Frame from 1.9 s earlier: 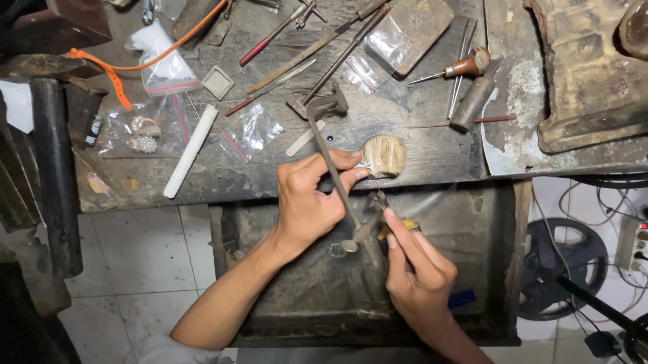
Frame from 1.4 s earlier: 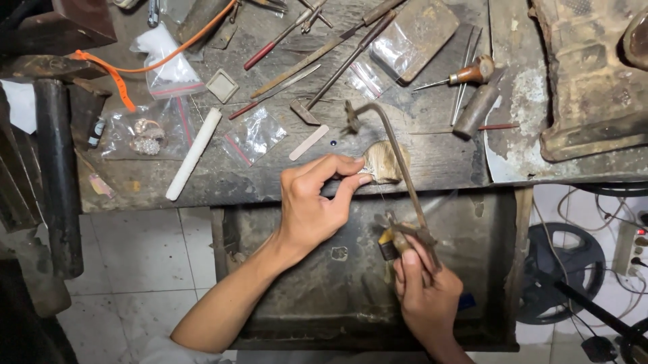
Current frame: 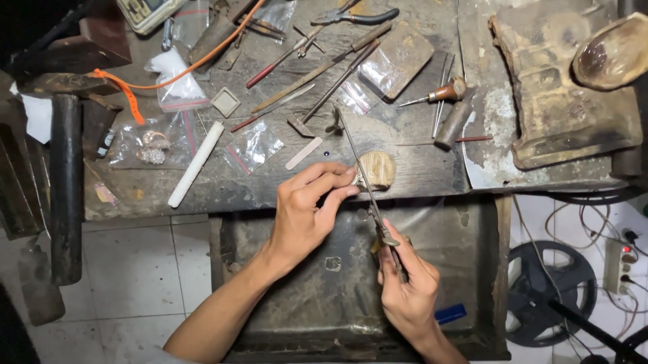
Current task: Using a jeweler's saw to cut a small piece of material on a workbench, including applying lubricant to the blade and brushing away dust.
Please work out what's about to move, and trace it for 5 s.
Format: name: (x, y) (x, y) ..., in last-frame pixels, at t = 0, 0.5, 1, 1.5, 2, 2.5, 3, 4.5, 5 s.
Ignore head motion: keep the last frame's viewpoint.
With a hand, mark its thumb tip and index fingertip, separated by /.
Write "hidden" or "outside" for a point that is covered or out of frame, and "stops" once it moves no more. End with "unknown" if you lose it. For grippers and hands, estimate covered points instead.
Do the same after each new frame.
jeweler's saw: (373, 200) (405, 182) (409, 179) (410, 194) (413, 189) (416, 189) (425, 193) (375, 212) (327, 292)
silver ring: (357, 180) (358, 179) (357, 181) (357, 179) (357, 179) (357, 180) (332, 191) (315, 187) (315, 187)
white wax candle stick: (195, 165) (195, 165) (195, 165) (195, 165) (195, 165) (195, 165) (195, 165) (294, 247) (264, 230)
left hand: (354, 185)/(353, 179) (358, 183)/(356, 180) (356, 182)/(353, 182) (355, 181)/(352, 182) (355, 182)/(352, 184) (354, 181)/(351, 183) (336, 199)/(329, 183) (288, 249)/(305, 229) (260, 223)/(272, 209)
right hand: (386, 251)/(386, 224) (393, 255)/(389, 225) (394, 245)/(389, 214) (396, 266)/(394, 241) (397, 252)/(392, 224) (404, 253)/(396, 226) (401, 271)/(397, 247) (375, 288)/(364, 265) (368, 294)/(370, 277)

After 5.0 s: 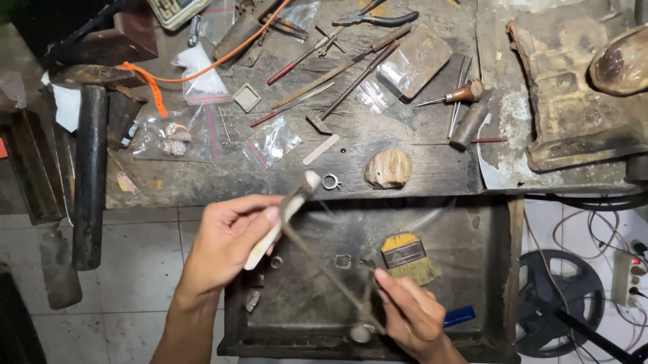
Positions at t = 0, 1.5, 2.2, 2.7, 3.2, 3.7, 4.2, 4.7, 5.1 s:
jeweler's saw: (339, 286) (414, 185) (422, 178) (425, 185) (387, 206) (357, 204) (360, 221) (353, 200) (351, 199)
silver ring: (330, 182) (371, 174) stops
white wax candle stick: (279, 222) (204, 147) stops
left hand: (277, 215)/(288, 202) (360, 178)/(367, 171) (366, 180)/(369, 174) (364, 177)/(367, 177) (364, 174)/(367, 182) (356, 177)/(368, 173) (357, 180)/(369, 174) (369, 183)/(369, 171) (371, 184)/(368, 168)
right hand: (379, 289)/(383, 272) (400, 242)/(397, 223) (399, 238)/(397, 212) (405, 246)/(400, 221) (402, 255)/(404, 232) (392, 239)/(390, 216) (401, 265)/(395, 245) (393, 232)/(388, 211) (391, 231)/(387, 209)

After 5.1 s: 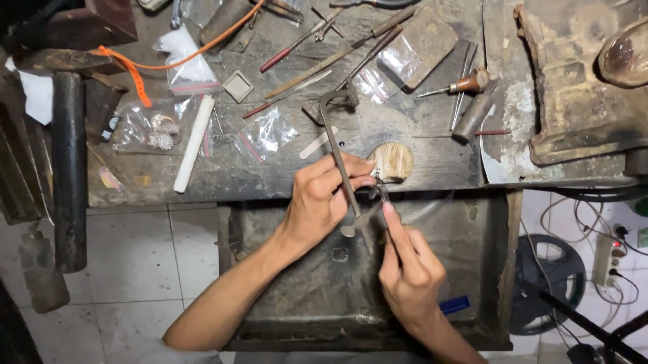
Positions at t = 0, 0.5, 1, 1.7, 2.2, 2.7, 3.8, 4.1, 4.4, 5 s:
jeweler's saw: (351, 197) (361, 224) (359, 217) (361, 220) (353, 198) (363, 227) (364, 199) (364, 204) (369, 216) (412, 192)
left hand: (373, 183)/(370, 167) (373, 181)/(373, 166) (369, 181)/(372, 168) (365, 179)/(371, 169) (374, 182)/(371, 167) (363, 178)/(371, 166) (364, 175)/(371, 169) (361, 176)/(371, 169) (360, 175)/(370, 167) (370, 179)/(369, 172)
right hand: (393, 230)/(388, 208) (401, 260)/(396, 240) (395, 250)/(392, 230) (396, 254)/(395, 235) (390, 233)/(388, 210) (401, 261)/(398, 243) (394, 238)/(392, 214) (397, 242)/(392, 220) (401, 254)/(398, 233) (405, 241)/(401, 222)

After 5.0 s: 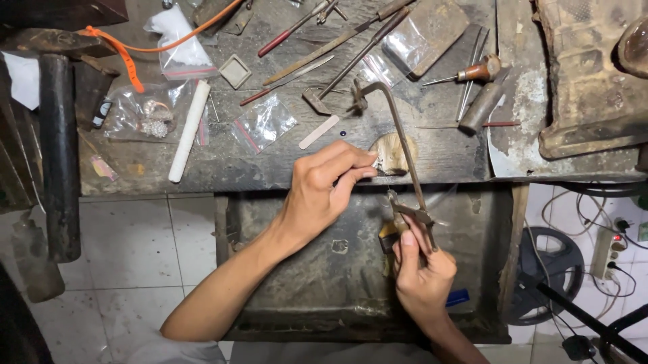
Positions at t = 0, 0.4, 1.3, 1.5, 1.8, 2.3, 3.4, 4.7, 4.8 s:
jeweler's saw: (416, 184) (436, 199) (477, 187) (484, 183) (517, 183) (458, 207) (462, 210) (486, 177) (484, 177)
silver ring: (377, 164) (374, 164) (365, 165) (354, 171) (338, 170) (338, 170) (338, 170) (413, 140) (412, 137)
white wax candle stick: (189, 130) (189, 130) (189, 130) (189, 130) (189, 130) (184, 129) (195, 144) stops
left hand: (373, 170)/(372, 163) (372, 173)/(372, 163) (364, 173)/(365, 155) (355, 183)/(351, 164) (312, 194)/(282, 220) (178, 149)/(168, 138) (200, 158)/(180, 142) (407, 137)/(422, 131) (403, 132)/(421, 132)
right hand: (407, 234)/(403, 215) (421, 253)/(415, 236) (432, 251)/(436, 227) (435, 251)/(442, 229) (437, 265)/(469, 218) (411, 265)/(427, 237) (417, 264)/(433, 238) (438, 242)/(468, 208) (439, 236)/(462, 208)

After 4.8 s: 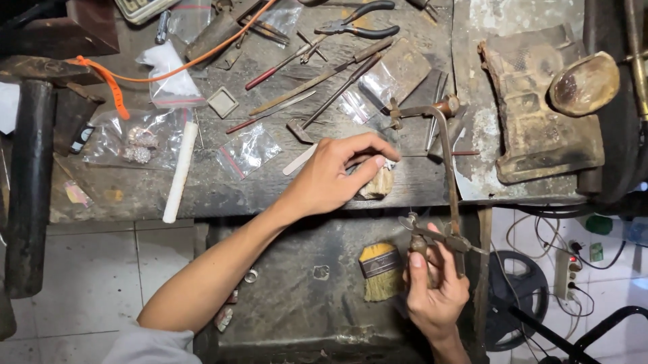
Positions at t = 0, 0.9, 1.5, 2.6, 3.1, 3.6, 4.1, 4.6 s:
right hand: (416, 257)/(435, 229) (408, 248)/(418, 235) (412, 249)/(423, 235) (414, 246)/(422, 231) (410, 245)/(418, 226) (412, 253)/(422, 235) (408, 244)/(416, 225) (410, 260)/(420, 242)

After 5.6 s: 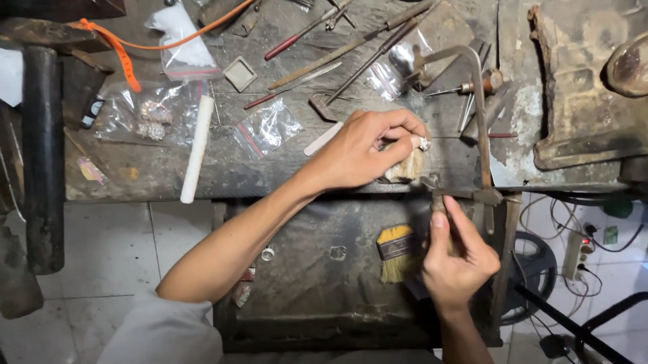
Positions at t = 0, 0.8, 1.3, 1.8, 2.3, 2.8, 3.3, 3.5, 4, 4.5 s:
jeweler's saw: (485, 162) (484, 195) (485, 176) (482, 193) (484, 179) (480, 195) (483, 181) (482, 200) (480, 175) (478, 209)
left hand: (407, 140)/(424, 141) (410, 141)/(420, 148) (407, 142)/(424, 143) (410, 140)/(424, 143) (408, 142)/(423, 145) (409, 141)/(424, 145) (410, 142)/(425, 146) (416, 143)/(406, 155) (412, 144)/(426, 146) (417, 143)/(406, 155)
right hand: (441, 214)/(450, 199) (431, 247)/(442, 231) (432, 228)/(442, 210) (428, 245)/(438, 228) (430, 235)/(441, 215) (425, 250)/(437, 231) (429, 236)/(441, 216) (427, 256)/(439, 237) (423, 228)/(437, 209) (421, 261)/(434, 242)

